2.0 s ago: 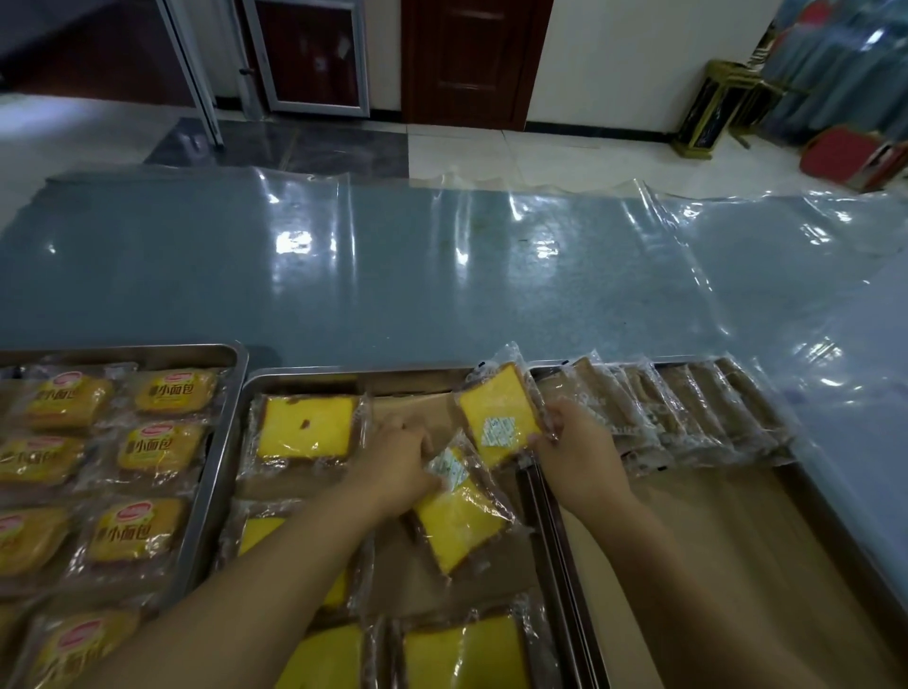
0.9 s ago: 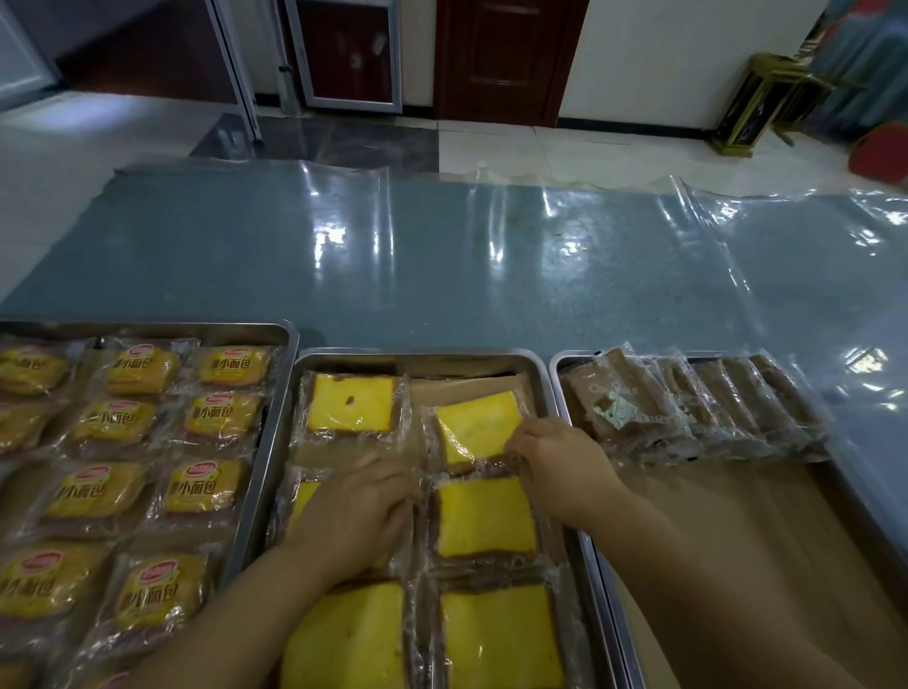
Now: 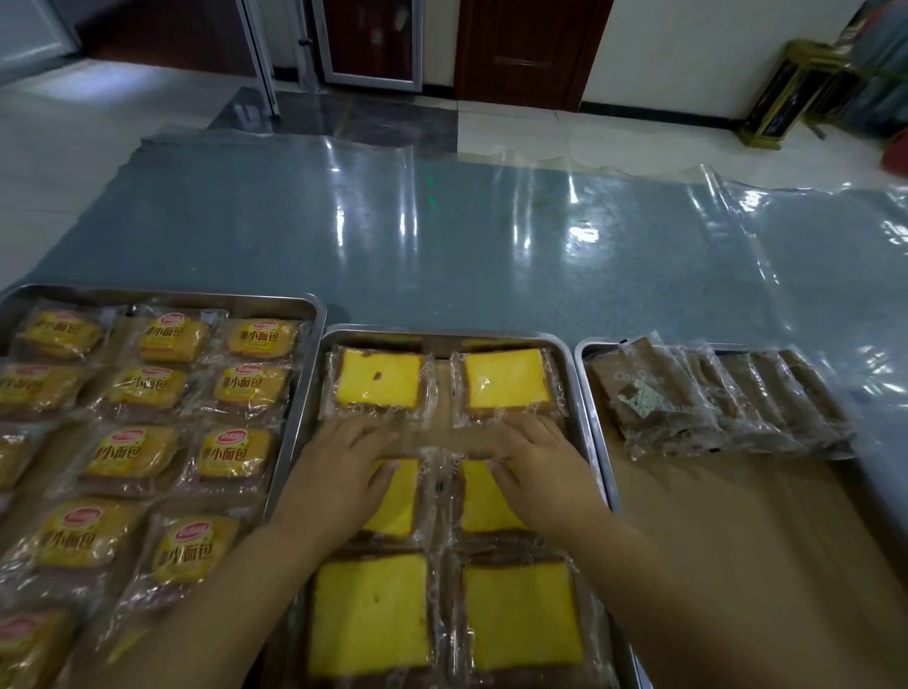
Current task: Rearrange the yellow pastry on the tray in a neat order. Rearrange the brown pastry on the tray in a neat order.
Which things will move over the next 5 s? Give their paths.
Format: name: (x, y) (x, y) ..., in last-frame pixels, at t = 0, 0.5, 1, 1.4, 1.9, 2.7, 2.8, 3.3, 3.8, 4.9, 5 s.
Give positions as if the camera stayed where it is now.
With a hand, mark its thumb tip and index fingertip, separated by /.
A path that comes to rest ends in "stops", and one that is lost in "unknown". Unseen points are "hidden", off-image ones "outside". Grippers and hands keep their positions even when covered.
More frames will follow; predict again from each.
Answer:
wrapped yellow square pastry: (492, 497) (511, 475) stops
wrapped yellow square pastry: (386, 499) (370, 487) (369, 478) stops
wrapped yellow square pastry: (369, 615) (369, 615) (369, 615) (373, 593) (367, 586) (364, 593) stops
wrapped yellow square pastry: (521, 615) (521, 615) (521, 615) (515, 601) stops
wrapped brown square pastry: (643, 386) (643, 386) (643, 386) (643, 386) (643, 386) (643, 386) (643, 386) (643, 386) (628, 380) (682, 609) (681, 609)
wrapped brown square pastry: hidden hidden hidden hidden hidden hidden hidden hidden (650, 383) (763, 520) (773, 543)
left hand: (393, 465)/(396, 435) (397, 499)/(397, 462) (398, 568)/(396, 526) (397, 651)/(396, 588) outside/(389, 645) outside outside (655, 515)/(646, 496) (657, 445)/(644, 383) (716, 632)/(681, 572) (729, 646)/(711, 585)
right hand: (490, 458)/(486, 427) (494, 496)/(490, 466) (504, 577)/(497, 542) (493, 648)/(489, 597) (502, 687)/(498, 631) outside outside (747, 498)/(740, 482) (692, 428)/(702, 423) outside outside

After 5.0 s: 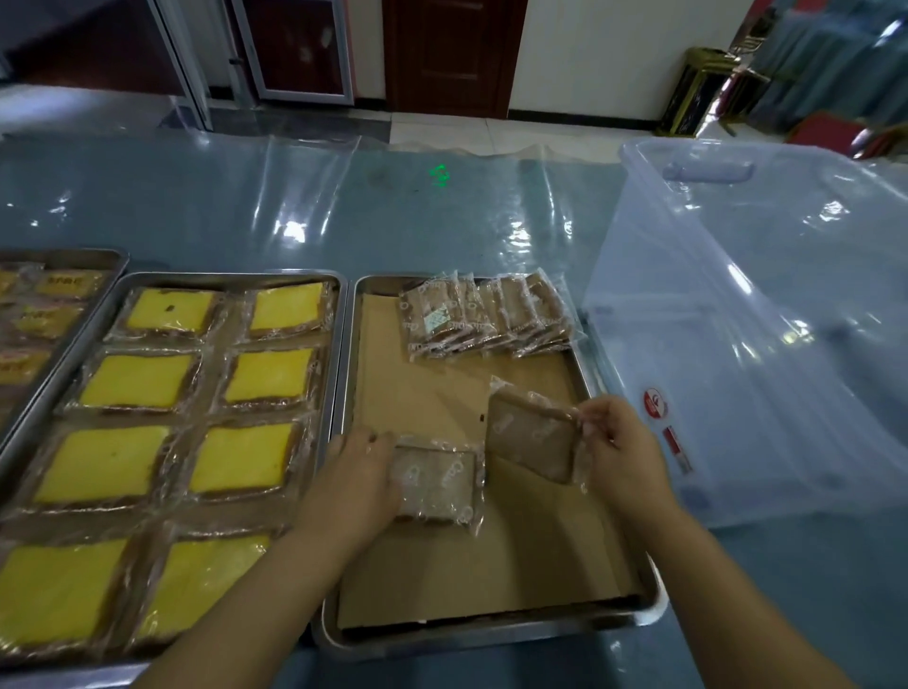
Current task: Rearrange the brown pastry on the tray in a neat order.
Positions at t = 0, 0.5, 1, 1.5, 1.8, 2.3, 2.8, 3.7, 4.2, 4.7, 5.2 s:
wrapped brown square pastry: (430, 483) (427, 507) (410, 552) (412, 586) stops
wrapped brown square pastry: (532, 435) (534, 502) (540, 541) (563, 573) stops
wrapped brown square pastry: (433, 315) (433, 315) (433, 315) (433, 315) (433, 315) (436, 322) (419, 376) (424, 432) (417, 466) stops
wrapped brown square pastry: hidden hidden hidden hidden hidden (477, 326) (482, 328) (530, 431) (541, 470) (542, 480) (542, 480)
wrapped brown square pastry: hidden hidden hidden hidden hidden hidden hidden (473, 317) (473, 317) (473, 317) (453, 319)
left hand: (394, 472)/(394, 433) (433, 515)/(427, 476) (443, 582)/(422, 522) (429, 459)/(420, 437) (434, 359)/(429, 335) (439, 348)/(428, 314) (387, 362)/(376, 342) (434, 448)/(438, 428) (422, 473)/(422, 467) (462, 352)/(456, 335) (475, 357)/(470, 330)
right hand: (586, 422)/(575, 413) (559, 498)/(550, 458) (558, 574)/(547, 521) (519, 438)/(518, 421) (485, 334)/(492, 327) (474, 325)/(482, 321) (511, 324)/(508, 319) (517, 451)/(509, 424) (538, 473)/(535, 467) (522, 325)/(527, 319) (528, 326)/(524, 312)

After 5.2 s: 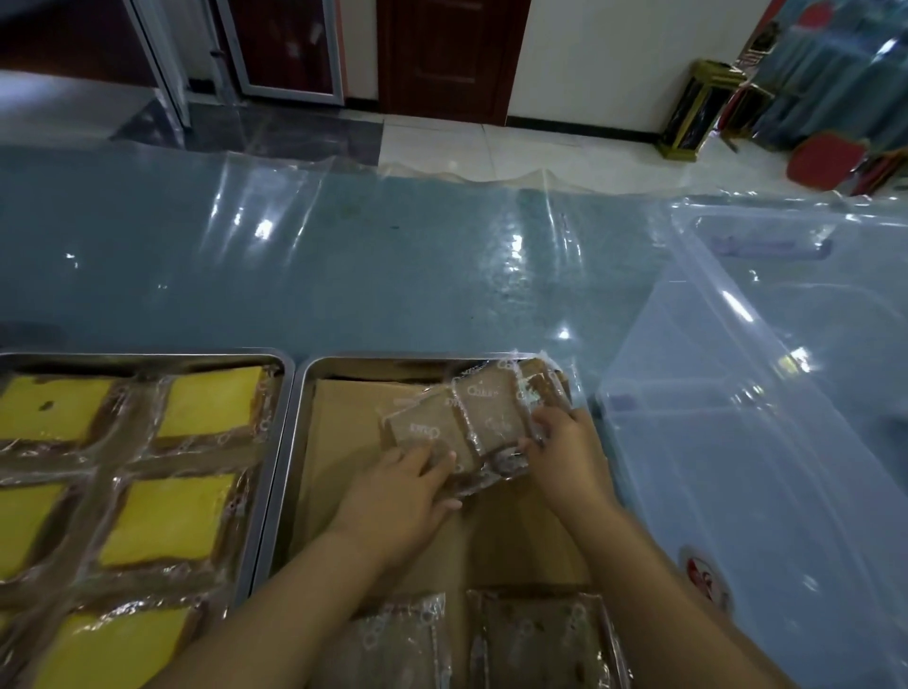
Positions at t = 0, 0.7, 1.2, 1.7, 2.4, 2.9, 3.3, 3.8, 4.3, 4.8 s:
wrapped brown square pastry: (430, 436) (386, 552) (378, 549) (378, 549) (370, 557) (371, 544) stops
wrapped brown square pastry: (492, 412) (440, 432) (396, 432) (360, 415) (359, 420) (359, 420) (364, 412) (359, 418) (359, 422) (363, 411)
wrapped brown square pastry: (539, 391) (539, 391) (539, 391) (513, 415) (497, 503) (513, 531) stops
wrapped brown square pastry: hidden hidden (548, 414) (548, 414) (548, 414) (539, 428) (488, 412) (467, 413) (486, 420) (495, 409)
left hand: (458, 492)/(453, 443) (373, 562)/(374, 538) (424, 492)/(422, 444) (397, 482)/(379, 421) (398, 563)/(398, 497) (404, 503)/(405, 463) (398, 455)/(399, 419) (389, 467)/(390, 429) (403, 469)/(400, 427) (407, 451)/(403, 415)
right hand: (529, 439)/(524, 416) (495, 399)/(468, 393) (471, 424)/(460, 392) (523, 449)/(547, 397) (541, 529)/(512, 509) (555, 462)/(558, 434) (514, 456)/(505, 410) (465, 437)/(470, 399) (463, 460)/(450, 412) (464, 427)/(462, 392)

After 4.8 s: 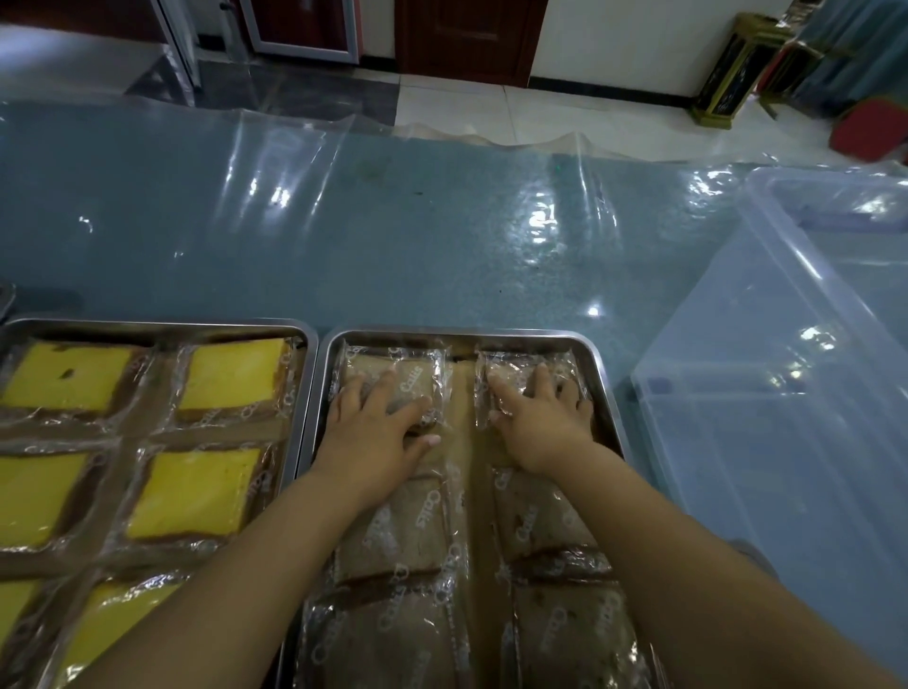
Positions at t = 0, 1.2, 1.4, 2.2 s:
wrapped brown square pastry: (383, 639) (383, 639) (383, 639) (385, 608)
wrapped brown square pastry: (575, 635) (575, 635) (575, 635) (558, 605)
wrapped brown square pastry: (393, 528) (388, 507) (390, 512) (387, 524)
wrapped brown square pastry: (543, 514) (548, 495) (552, 498) (555, 514)
left hand: (436, 431)/(431, 393) (428, 530)/(422, 489) (431, 568)/(427, 514) (424, 675)/(413, 603)
right hand: (495, 407)/(492, 370) (533, 507)/(524, 481) (549, 536)/(543, 498) (551, 661)/(551, 595)

